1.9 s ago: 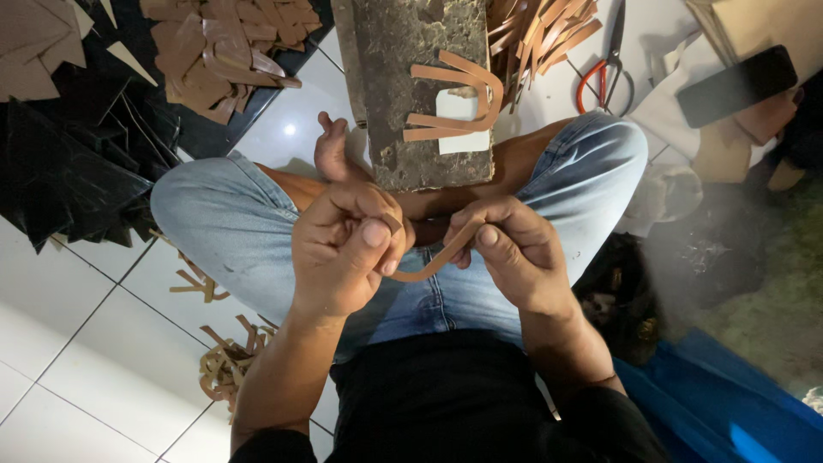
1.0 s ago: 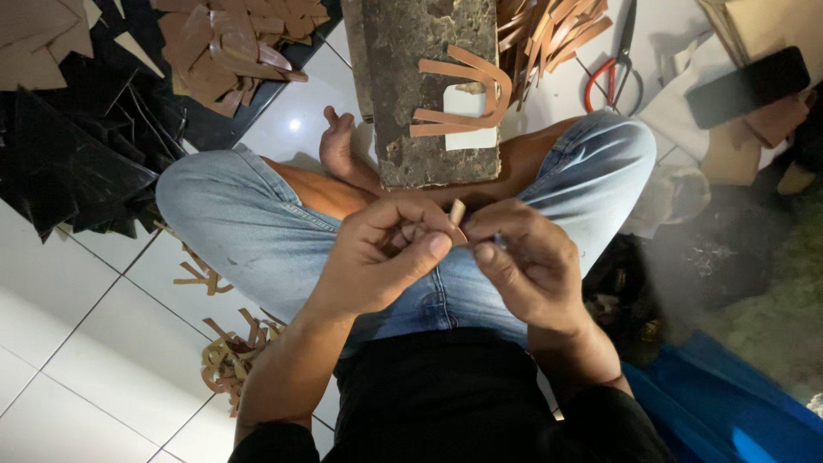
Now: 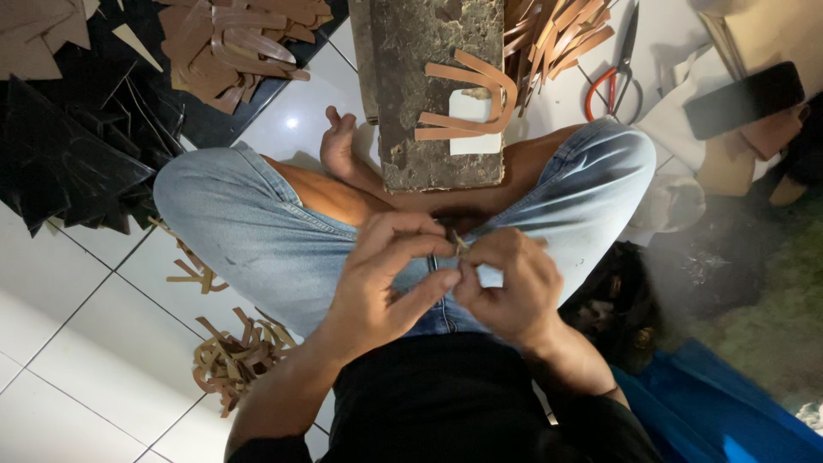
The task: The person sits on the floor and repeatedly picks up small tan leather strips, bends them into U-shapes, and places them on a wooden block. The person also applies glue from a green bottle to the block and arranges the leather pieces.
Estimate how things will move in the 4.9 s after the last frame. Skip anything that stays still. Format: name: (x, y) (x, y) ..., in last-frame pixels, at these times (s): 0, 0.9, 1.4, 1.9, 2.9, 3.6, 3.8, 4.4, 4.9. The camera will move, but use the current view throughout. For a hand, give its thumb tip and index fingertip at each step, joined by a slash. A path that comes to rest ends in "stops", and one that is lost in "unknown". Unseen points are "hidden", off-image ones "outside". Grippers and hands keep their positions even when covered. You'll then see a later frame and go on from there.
tan U-shaped leather strip: (459, 244) (194, 287) (279, 313) hidden hidden hidden hidden hidden hidden
tan U-shaped leather strip: (509, 93) (509, 93) (509, 93) (509, 93) (462, 217) (456, 244) (452, 240) (430, 197) (408, 249)
left hand: (450, 277)/(444, 254) (182, 326)/(197, 309) (234, 334)/(259, 320) (144, 279)/(121, 255) (416, 224)/(427, 200) (431, 256)/(433, 243) (431, 258)/(425, 237) (396, 297)/(396, 281) (268, 277)/(259, 268)
right hand: (457, 258)/(471, 251) (684, 242)/(648, 229) (450, 239)/(437, 215) (467, 194)/(465, 190) (460, 237)/(460, 219) (459, 252)/(457, 243) (454, 258)/(453, 246) (441, 302)/(444, 289) (640, 244)/(623, 235)

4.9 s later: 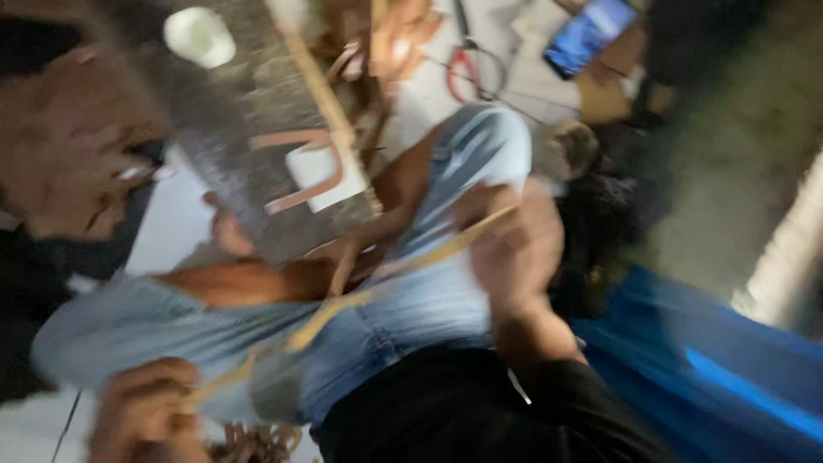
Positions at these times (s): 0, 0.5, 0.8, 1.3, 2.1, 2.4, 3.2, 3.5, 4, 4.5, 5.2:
tan U-shaped leather strip: (328, 306) (342, 341) (235, 404) hidden hidden hidden hidden hidden hidden hidden hidden
tan U-shaped leather strip: (334, 154) (334, 154) (301, 148) (337, 155) (299, 238) (218, 249) (303, 257) (313, 265) (319, 266) (298, 238) (411, 141)
left hand: (200, 393)/(188, 389) (292, 391)/(291, 384) outside outside/(25, 461) (181, 375)/(152, 351) (236, 311)/(222, 295) (270, 289)/(272, 273) (283, 287)/(283, 276) (297, 285)/(277, 273) (296, 333)/(287, 317) outside
right hand: (511, 225)/(497, 221) (327, 331)/(322, 323) (289, 172)/(280, 148) (323, 115)/(322, 109) (287, 226)/(288, 212) (281, 276)/(286, 260) (322, 261)/(310, 248) (330, 271)/(320, 265) (335, 271)/(335, 266) (321, 308)/(313, 304) (351, 165)/(362, 149)

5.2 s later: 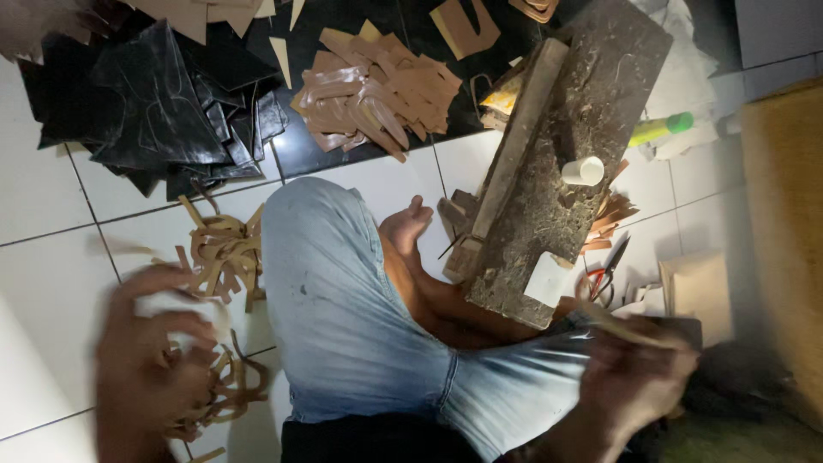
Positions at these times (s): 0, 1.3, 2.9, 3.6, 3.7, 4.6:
tan U-shaped leather strip: hidden outside outside (580, 304) (573, 306) (573, 306)
tan U-shaped leather strip: hidden outside outside (546, 292) (525, 311) (525, 311)
tan U-shaped leather strip: hidden outside outside (544, 287) (526, 299) (526, 299)
tan U-shaped leather strip: hidden outside outside (546, 282) (526, 292) (526, 292)
tan U-shaped leather strip: hidden outside outside (545, 279) (525, 289) (525, 289)
left hand: (210, 339)/(210, 326) (370, 128)/(368, 111) (536, 3)/(529, 2) (545, 324)/(578, 281) (532, 333)/(565, 283) (500, 314)/(511, 293)
right hand: (590, 309)/(595, 303) (548, 281)/(568, 264) unknown

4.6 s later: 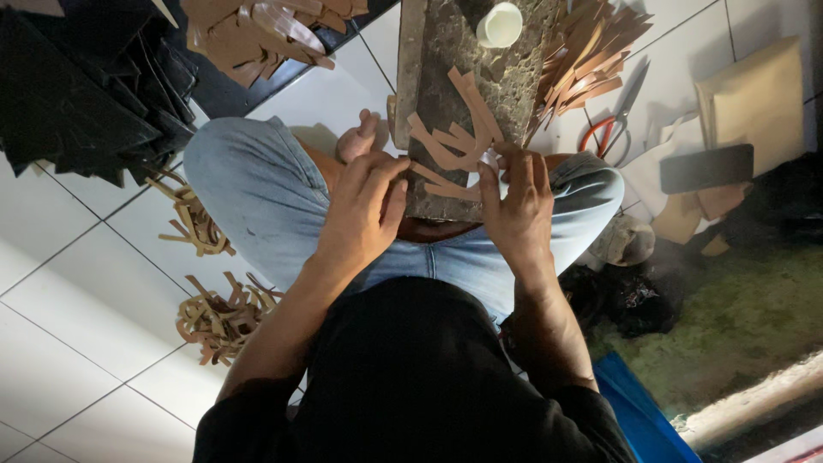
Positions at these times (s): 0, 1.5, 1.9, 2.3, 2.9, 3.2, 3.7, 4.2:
tan U-shaped leather strip: (453, 190) (452, 269) (451, 259) (426, 270) (267, 324) (118, 329) hidden hidden
tan U-shaped leather strip: (463, 161) (463, 161) (463, 161) (463, 161) (463, 161) (463, 161) (463, 161) (437, 193)
left hand: (403, 187)/(404, 161) (447, 274)/(454, 264) (457, 281)/(465, 273) (417, 290)/(417, 269) (253, 323)/(238, 318) (87, 336)/(83, 336) (121, 307)/(101, 288) (381, 221)/(380, 199)
right hand: (487, 167)/(499, 150) (470, 276)/(467, 260) (474, 278)/(471, 266) (441, 274)/(442, 267) (346, 289)/(341, 282) (284, 278)/(272, 268) (302, 264)/(283, 249) (439, 216)/(444, 211)

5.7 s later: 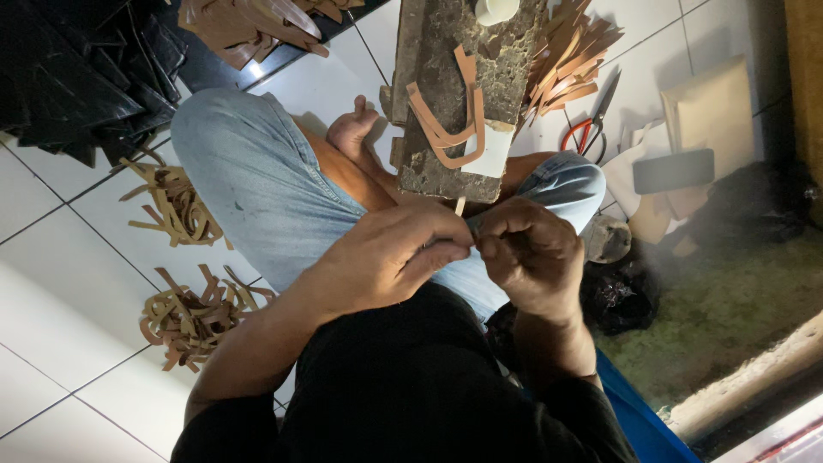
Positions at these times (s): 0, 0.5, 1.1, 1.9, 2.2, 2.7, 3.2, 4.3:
tan U-shaped leather strip: (468, 224) (384, 234) (111, 253) hidden hidden hidden hidden hidden
tan U-shaped leather strip: (460, 159) (460, 159) (460, 159) (460, 159) (464, 153) (477, 135) (500, 168) (417, 207)
left hand: (466, 262)/(463, 239) (366, 265)/(365, 246) (88, 266)/(87, 267) (111, 211)/(104, 192) (344, 157)/(349, 132) (468, 134)/(478, 109) (498, 189)/(513, 168) (394, 255)/(387, 242)
right hand: (484, 239)/(486, 232) (373, 243)/(380, 248) (263, 280)/(257, 246) (436, 148)/(444, 132) (463, 143)/(468, 135) (489, 155)/(498, 136) (517, 189)/(521, 175) (429, 229)/(438, 223)

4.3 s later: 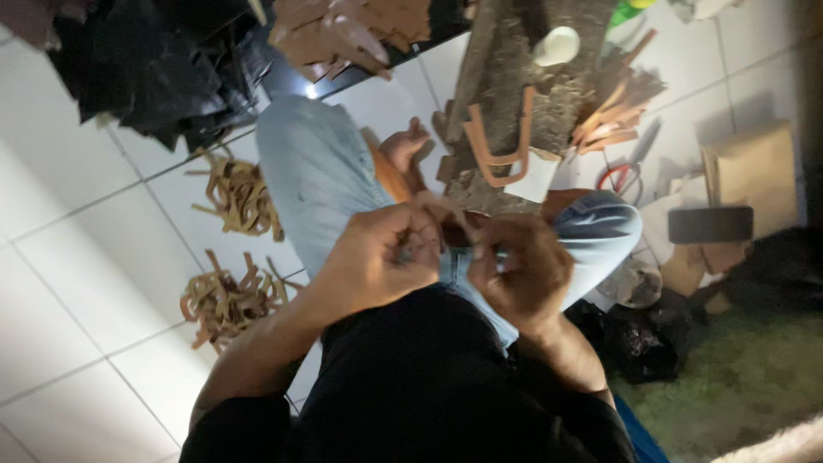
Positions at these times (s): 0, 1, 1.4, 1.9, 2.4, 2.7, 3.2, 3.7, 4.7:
tan U-shaped leather strip: (460, 224) (149, 211) hidden hidden hidden hidden hidden hidden hidden
tan U-shaped leather strip: (504, 177) (504, 177) (504, 177) (508, 146) (531, 146) (500, 155) (513, 188) (526, 192) (155, 164)
left hand: (438, 260)/(433, 248) (164, 231)/(160, 229) (184, 211)/(172, 196) (285, 209)/(272, 187) (257, 157)/(253, 145) (484, 180)/(484, 143) (509, 202)/(512, 177) (522, 222)/(536, 196) (163, 191)/(162, 187)
right hand: (472, 242)/(483, 236) (368, 248)/(360, 230) (452, 173)/(447, 161) (513, 151)/(511, 145) (528, 153)/(523, 150) (500, 189)/(503, 182) (525, 205)/(532, 195) (537, 223)/(539, 211) (406, 265)/(395, 245)

